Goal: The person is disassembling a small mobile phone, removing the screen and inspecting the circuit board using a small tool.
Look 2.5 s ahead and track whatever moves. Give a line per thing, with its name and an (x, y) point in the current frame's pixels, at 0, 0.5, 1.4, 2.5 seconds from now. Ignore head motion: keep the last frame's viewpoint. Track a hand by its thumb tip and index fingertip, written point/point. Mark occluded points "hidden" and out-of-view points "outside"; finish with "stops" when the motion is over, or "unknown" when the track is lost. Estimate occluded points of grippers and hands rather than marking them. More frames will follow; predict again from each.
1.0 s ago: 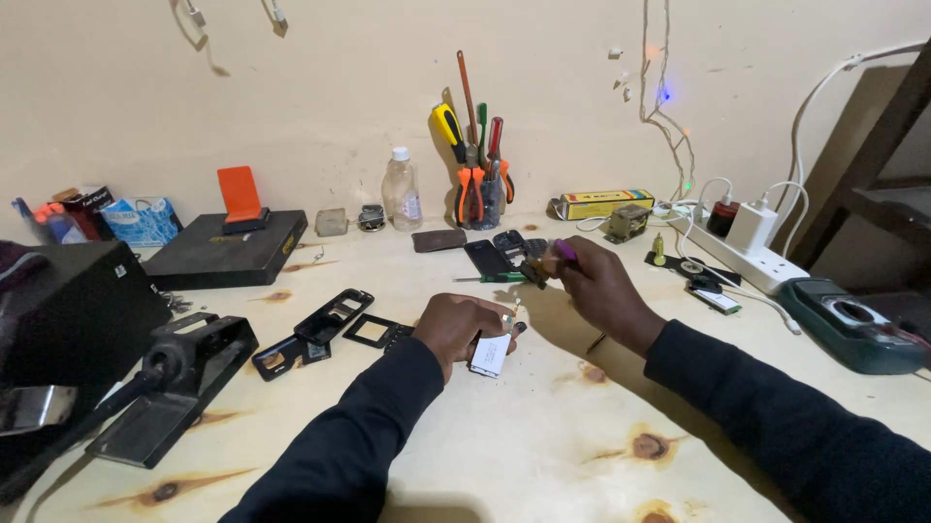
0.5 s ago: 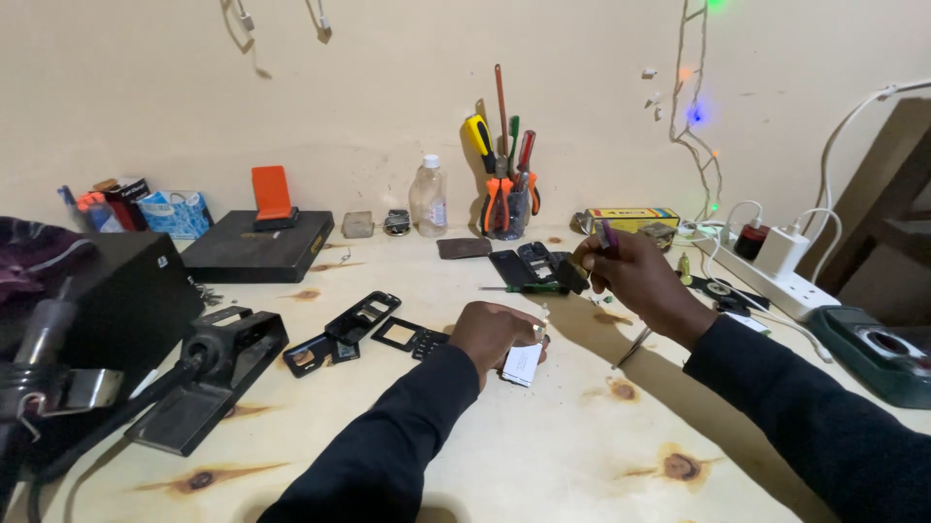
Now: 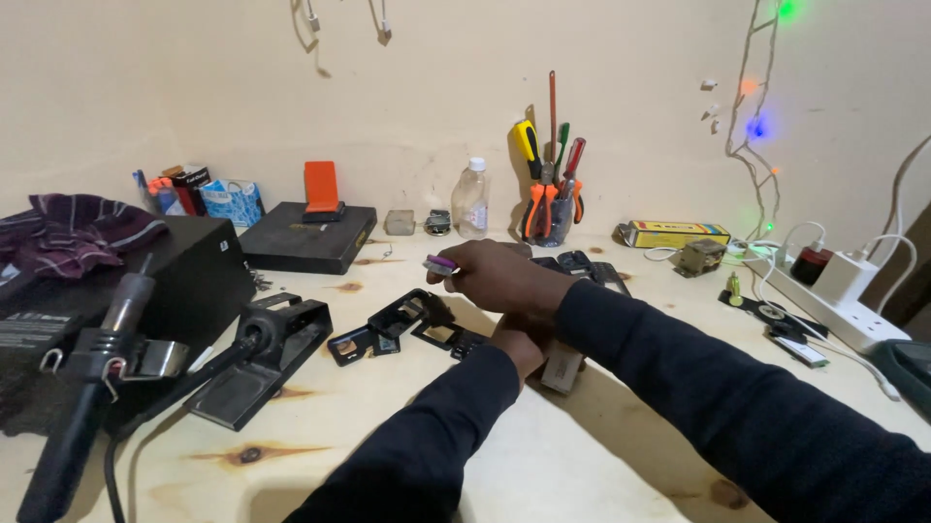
phone circuit board with white panel: (563, 366) (556, 332) (574, 329) (558, 328)
small purple-handled tool: (441, 264) (605, 245) (600, 274) (624, 320)
small black phone screen: (435, 278) (431, 303) stops
left hand: (575, 339)/(581, 327) (578, 313)/(573, 293) (564, 305)/(573, 289) (549, 305)/(564, 286)
right hand: (445, 278)/(431, 278) (600, 261)/(580, 252) (617, 304)/(607, 295) (645, 322)/(644, 328)

